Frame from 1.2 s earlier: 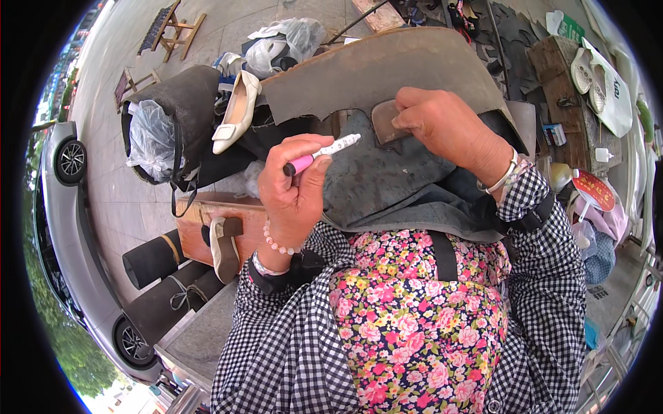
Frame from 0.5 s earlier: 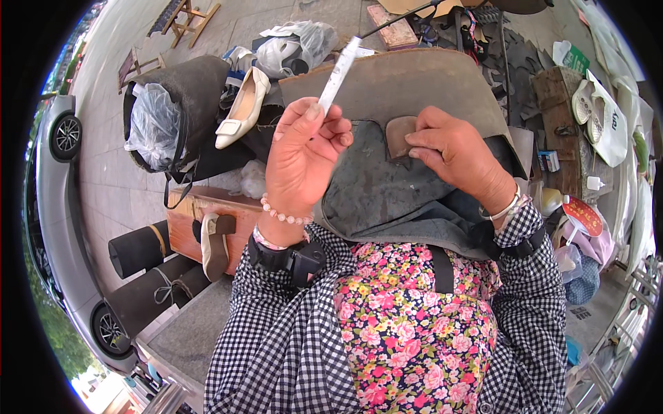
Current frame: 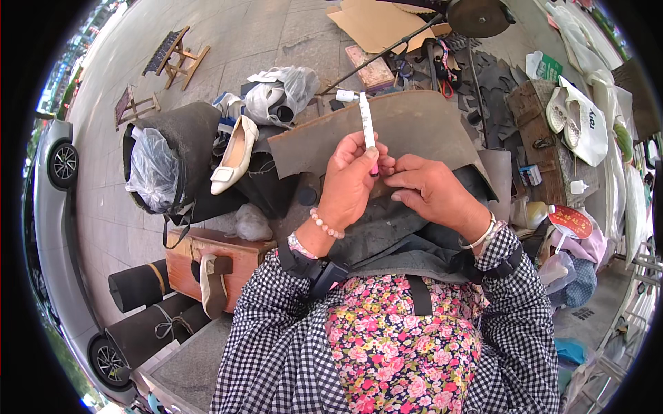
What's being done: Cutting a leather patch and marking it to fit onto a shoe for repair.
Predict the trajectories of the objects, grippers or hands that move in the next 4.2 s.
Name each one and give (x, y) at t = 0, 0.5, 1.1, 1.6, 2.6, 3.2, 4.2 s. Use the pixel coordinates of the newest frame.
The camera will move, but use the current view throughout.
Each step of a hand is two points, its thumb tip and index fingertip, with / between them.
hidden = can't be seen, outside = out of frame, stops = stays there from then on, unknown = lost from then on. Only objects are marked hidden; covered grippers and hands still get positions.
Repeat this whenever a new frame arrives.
white marker pen: (368, 126) (418, 140) (429, 138) (485, 127) (425, 163) (418, 127) hidden
pink pen cap: (374, 169) (386, 161) (398, 155) (401, 153) (403, 163) (390, 140) hidden
left hand: (375, 148)/(377, 136) (399, 169)/(400, 147) (402, 160)/(404, 155) (398, 157)/(404, 154) (405, 170)/(411, 161) (387, 142)/(393, 137) (269, 165)/(261, 160)
right hand: (400, 193)/(391, 181) (429, 128)/(415, 123) (442, 132)/(426, 125) (495, 119)/(483, 110) (434, 171)/(430, 156) (447, 153)/(446, 135) (404, 175)/(400, 172)

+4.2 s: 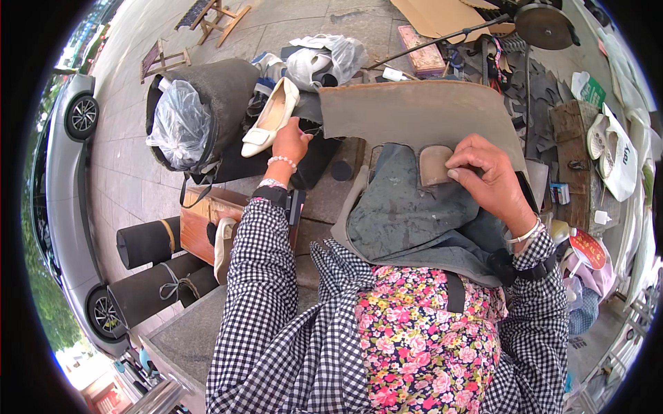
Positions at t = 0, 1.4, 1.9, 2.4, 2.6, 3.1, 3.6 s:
left hand: (307, 132)/(300, 126) (295, 224)/(287, 213) (420, 183)/(427, 151) (425, 183)/(434, 153) (425, 182)/(434, 152) (423, 182)/(428, 156) (417, 187)/(408, 161)
right hand: (459, 172)/(456, 168) (490, 128)/(480, 132) (474, 134)/(464, 137) (465, 142)/(455, 140) (465, 143)/(455, 141) (448, 167)/(443, 143) (446, 174)/(443, 149)

